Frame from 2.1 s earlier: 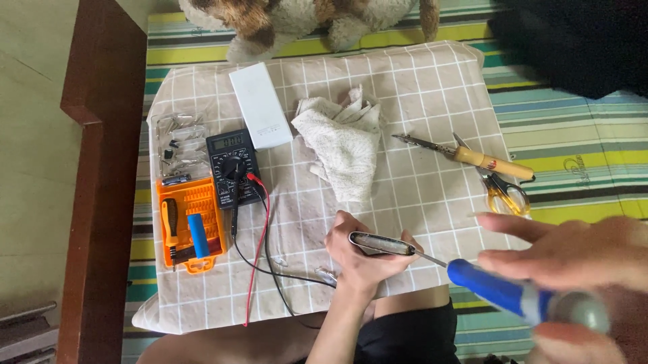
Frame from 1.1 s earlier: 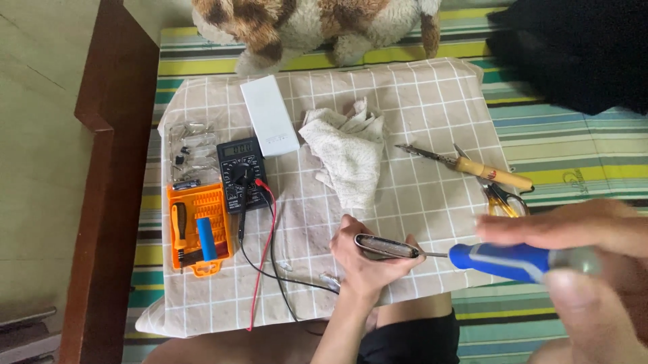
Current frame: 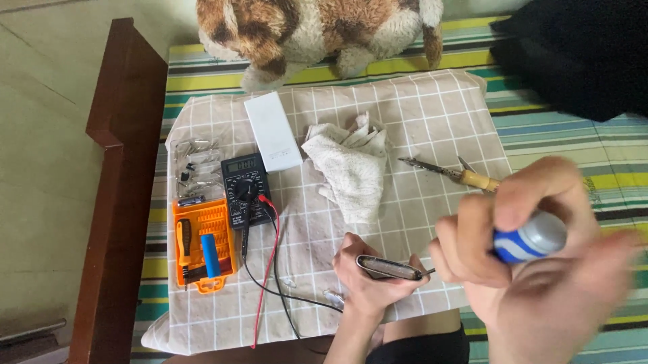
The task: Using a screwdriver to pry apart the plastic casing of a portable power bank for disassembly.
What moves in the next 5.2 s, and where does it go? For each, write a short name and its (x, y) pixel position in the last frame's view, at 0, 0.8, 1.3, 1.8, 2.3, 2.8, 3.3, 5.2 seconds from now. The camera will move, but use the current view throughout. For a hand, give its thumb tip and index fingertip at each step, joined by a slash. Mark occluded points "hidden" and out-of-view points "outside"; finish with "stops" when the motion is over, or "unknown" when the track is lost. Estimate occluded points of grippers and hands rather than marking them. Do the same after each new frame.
blue and grey screwdriver: (501, 249) (505, 287) (528, 296) (521, 286) (471, 301) (500, 278) (493, 281) (481, 286)
left hand: (414, 257)/(371, 259) (416, 257)/(365, 250) (412, 258)/(367, 247) (415, 255)/(366, 248) (424, 262)/(366, 247) (412, 259)/(369, 260) (414, 257)/(366, 253) (411, 261)/(369, 260)
right hand: (549, 206)/(511, 234) (585, 300)/(571, 331) (577, 309)/(600, 278) (643, 280)/(572, 304) (488, 330)/(465, 272) (553, 254)/(540, 305) (562, 260)/(512, 271) (620, 328)/(605, 326)

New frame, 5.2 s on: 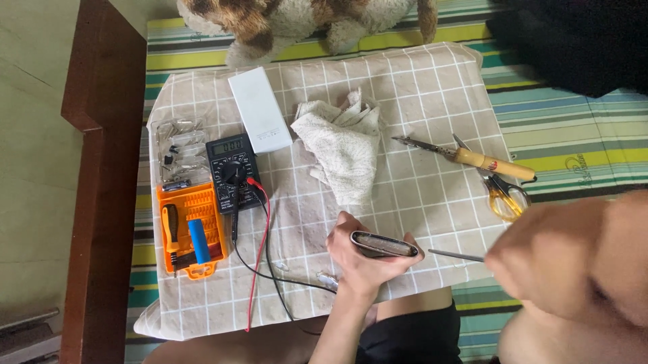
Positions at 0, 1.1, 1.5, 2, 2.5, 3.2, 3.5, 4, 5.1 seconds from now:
blue and grey screwdriver: (484, 260) (471, 272) (463, 271) (458, 273) (493, 288) (491, 313) (488, 302) (519, 291) (501, 318)
rose-gold metallic power bank: (384, 245) (374, 266) (378, 265) (380, 263) (382, 264) (378, 244) (381, 233) (378, 226) (377, 231)
left hand: (407, 238)/(365, 238) (412, 255)/(358, 248) (403, 254)/(360, 246) (408, 250)/(363, 242) (411, 252)/(369, 246) (418, 253)/(358, 227) (419, 242)/(351, 217) (416, 233)/(352, 213) (417, 235)/(353, 214)
right hand: (639, 300)/(612, 298) (590, 308)/(612, 298) (581, 293)/(591, 307) (572, 300)/(577, 319) (562, 303)/(530, 313) (550, 331)/(455, 286) (547, 302)/(474, 265) (589, 286)/(507, 279) (545, 328)/(479, 298)

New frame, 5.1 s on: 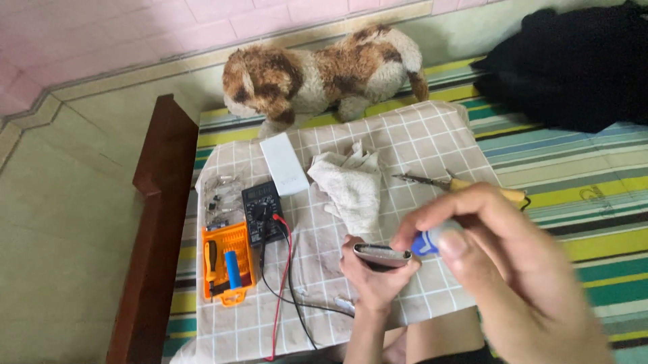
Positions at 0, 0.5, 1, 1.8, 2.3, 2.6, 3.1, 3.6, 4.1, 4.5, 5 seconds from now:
blue and grey screwdriver: (423, 244) (416, 249) (424, 255) (428, 229) (423, 234) (427, 235) (432, 239) (432, 235) (435, 239) (425, 228) (435, 240)
right hand: (443, 239)/(414, 238) (416, 223)/(400, 257) (437, 238)/(409, 237) (427, 184)/(447, 171) (436, 198)/(418, 205) (443, 204)/(429, 199) (427, 207)/(443, 155) (453, 196)/(430, 204) (469, 202)/(438, 220) (427, 187)/(431, 145) (461, 197)/(438, 220)

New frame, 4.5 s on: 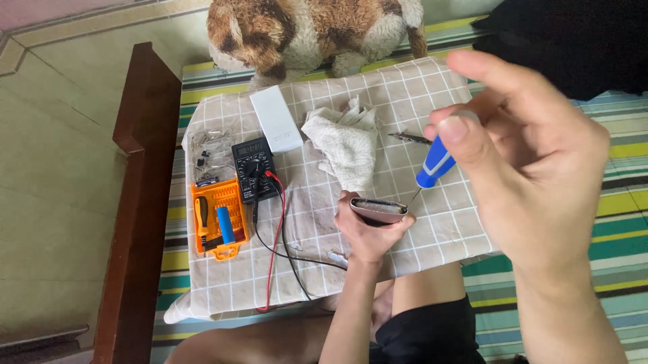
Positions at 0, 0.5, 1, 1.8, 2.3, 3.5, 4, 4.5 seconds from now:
blue and grey screwdriver: (434, 165) (445, 176) (437, 170) (439, 155) (438, 171) (435, 158) (445, 163) (455, 155)
right hand: (440, 120)/(446, 75) (476, 128)/(448, 157) (464, 133)/(436, 125) (469, 110)/(433, 117) (446, 135)/(451, 104) (465, 115)/(433, 120) (476, 116)/(442, 137) (486, 124)/(452, 131)

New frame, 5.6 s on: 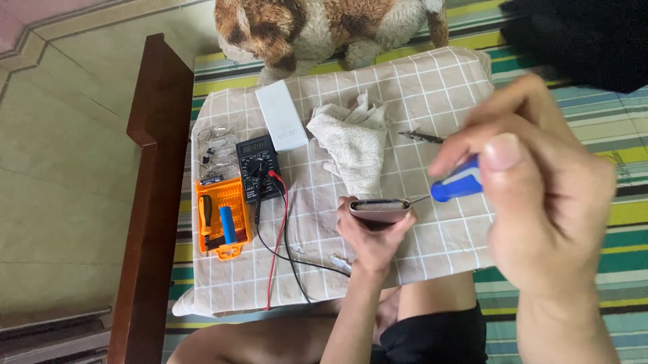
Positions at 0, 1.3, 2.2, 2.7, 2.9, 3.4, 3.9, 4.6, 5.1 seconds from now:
blue and grey screwdriver: (456, 184) (436, 166) (452, 172) (450, 157) (442, 161) (441, 167) (462, 150) (431, 171) (448, 170)
right hand: (490, 144)/(438, 164) (450, 141)/(432, 134) (490, 159)/(468, 153) (483, 115)/(479, 113) (467, 127)/(459, 112) (472, 127)/(449, 175) (492, 116)/(442, 135) (451, 135)/(393, 142) (475, 121)/(432, 172)

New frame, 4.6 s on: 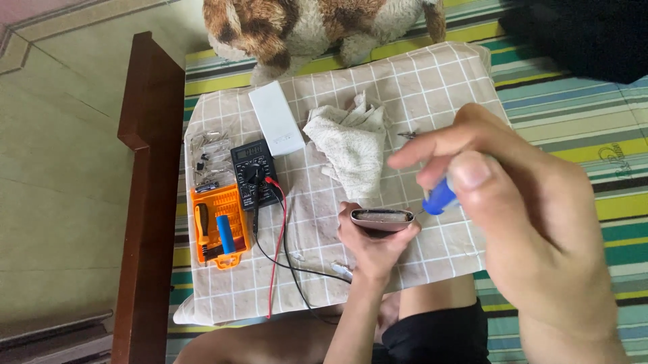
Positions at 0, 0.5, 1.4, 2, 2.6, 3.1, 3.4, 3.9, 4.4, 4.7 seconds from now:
blue and grey screwdriver: (441, 196) (459, 194) (451, 183) (436, 198) (470, 190) (443, 205) (470, 184) (468, 181) (455, 196) (467, 194)
right hand: (465, 162)/(399, 160) (490, 145)/(440, 193) (476, 148)/(446, 136) (440, 165)/(398, 141) (511, 143)/(477, 174) (467, 183)/(478, 156) (526, 163)/(486, 178) (515, 148)/(470, 154) (473, 181)/(481, 147) (511, 178)/(475, 198)

